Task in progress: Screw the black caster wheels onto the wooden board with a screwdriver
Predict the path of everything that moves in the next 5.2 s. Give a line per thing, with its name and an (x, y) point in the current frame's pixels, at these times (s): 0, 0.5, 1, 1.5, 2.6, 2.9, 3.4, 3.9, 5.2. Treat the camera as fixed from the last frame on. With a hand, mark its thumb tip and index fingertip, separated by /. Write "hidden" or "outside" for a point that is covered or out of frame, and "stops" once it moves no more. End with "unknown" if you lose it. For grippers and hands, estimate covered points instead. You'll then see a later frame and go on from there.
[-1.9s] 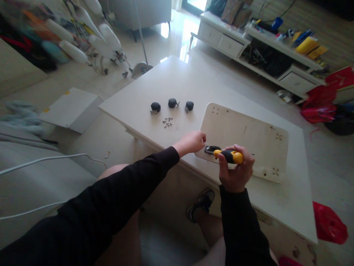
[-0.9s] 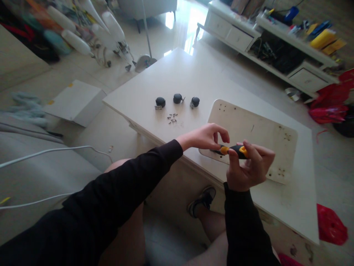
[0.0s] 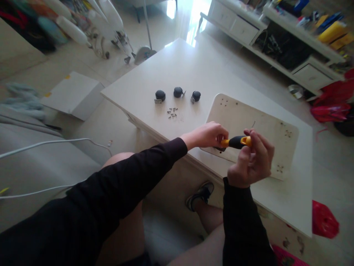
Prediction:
left hand: (222, 145)/(224, 146) (222, 146)/(223, 147) (220, 146)/(227, 145) (222, 146)/(228, 146) (222, 146)/(226, 147) (220, 144)/(225, 145) (221, 146)/(227, 144) (220, 144)/(227, 144) (207, 121)/(217, 120)
right hand: (241, 146)/(253, 134) (240, 145)/(249, 137) (240, 146)/(251, 141) (232, 144)/(250, 147) (231, 144)/(250, 139) (235, 146)/(248, 137) (228, 145)/(248, 139) (228, 145)/(251, 137) unknown

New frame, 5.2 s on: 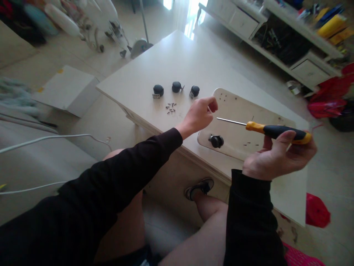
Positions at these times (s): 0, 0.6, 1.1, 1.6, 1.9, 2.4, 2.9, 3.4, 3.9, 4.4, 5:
yellow and black screwdriver: hidden (210, 103) (191, 101) (194, 103) (216, 103) (247, 114) (255, 118) (255, 119) (254, 124) (255, 124) (254, 127)
small metal screw: hidden hidden hidden (174, 98) (183, 98) (204, 104) (211, 108) (210, 107) (212, 111) (215, 109) (216, 130)
left hand: (207, 116)/(217, 114) (198, 144)/(198, 144) (191, 142)/(193, 139) (194, 143)/(195, 140) (201, 125)/(199, 125) (205, 104)/(203, 105) (210, 110)/(207, 107) (210, 110)/(205, 105) (212, 112)/(209, 106) (217, 110)/(212, 104) (204, 133)/(207, 135)

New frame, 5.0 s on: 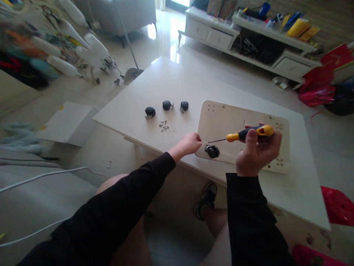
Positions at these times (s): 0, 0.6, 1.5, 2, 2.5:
yellow and black screwdriver: (241, 136) (235, 136) (230, 137) stops
left hand: (199, 145)/(203, 146) (199, 141)/(202, 142) (224, 146)/(224, 142) (219, 144)/(223, 141) (219, 143)/(223, 141)
right hand: (251, 130)/(258, 126) (237, 132)/(248, 125) (224, 133)/(238, 125) (231, 132)/(237, 124) (226, 134)/(242, 128)

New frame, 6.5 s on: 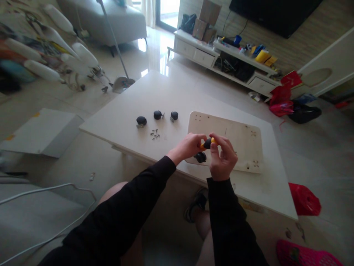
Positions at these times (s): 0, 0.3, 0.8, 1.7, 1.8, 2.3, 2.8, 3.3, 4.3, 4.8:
yellow and black screwdriver: (206, 144) (207, 147) (210, 146) (211, 146) (210, 145) (209, 144) (210, 148) (208, 146) (238, 143) (234, 143)
left hand: (204, 148)/(207, 146) (204, 149)/(206, 148) (204, 149)/(207, 147) (205, 148)/(207, 147) (205, 148)/(207, 147) (205, 147)/(207, 146) (204, 149)/(209, 146) (203, 148)/(209, 145) (186, 144)/(187, 143) (154, 136)/(153, 136)
right hand: (213, 143)/(212, 134) (211, 146)/(214, 137) (219, 143)/(218, 139) (217, 145)/(220, 141) (217, 145)/(220, 140) (218, 145)/(220, 136) (212, 146)/(220, 141) (214, 148)/(217, 133) (246, 142)/(258, 144) (254, 144)/(250, 153)

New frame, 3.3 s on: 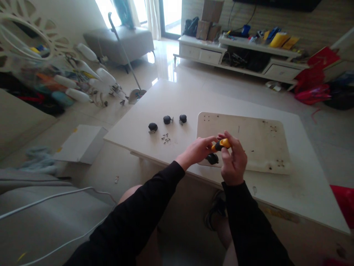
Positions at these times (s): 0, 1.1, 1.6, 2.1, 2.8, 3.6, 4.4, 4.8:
yellow and black screwdriver: (218, 146) (252, 142) (249, 142) (253, 143) (248, 160) (245, 187) (249, 177) (271, 179)
wooden board: (242, 142) (242, 142) (242, 142) (242, 142) (242, 142) (242, 142) (225, 135) (234, 138)
black caster wheel: (212, 158) (212, 158) (212, 158) (212, 158) (212, 158) (212, 158) (218, 161) (246, 169)
left hand: (214, 149)/(220, 145) (196, 146)/(197, 144) (165, 140)/(164, 140) (164, 144)/(162, 142) (195, 141)/(189, 141) (200, 146)/(197, 147) (202, 156)/(197, 153) (222, 169)/(218, 165)
right hand: (223, 148)/(225, 133) (262, 140)/(277, 141) (273, 141)/(270, 152) (276, 141)/(272, 152) (273, 152)/(270, 153) (253, 168)/(255, 170) (255, 159)/(256, 158) (275, 161)/(277, 159)

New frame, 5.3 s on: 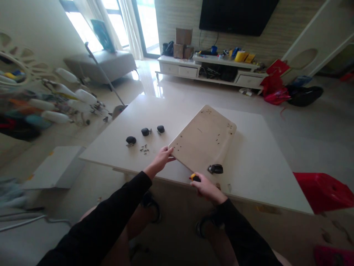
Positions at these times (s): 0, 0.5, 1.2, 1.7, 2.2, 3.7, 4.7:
yellow and black screwdriver: (197, 179) (198, 180) (175, 199) (174, 199) (165, 183) (235, 138) (239, 149)
black caster wheel: (216, 169) (216, 167) (225, 167) stops
black caster wheel: (131, 140) (131, 140) (131, 140) (131, 140) (132, 141) (174, 132) (172, 135)
left hand: (175, 147)/(174, 150) (174, 153)/(171, 155) (156, 147)/(154, 151) (131, 148)/(130, 147) (132, 142)/(126, 141) (175, 132)/(170, 135) (172, 133)/(168, 137)
right hand: (191, 184)/(189, 179) (193, 185)/(191, 184) (175, 207)/(173, 207) (165, 206)/(163, 202) (158, 196)/(155, 190) (237, 136)/(245, 136) (250, 144)/(254, 152)

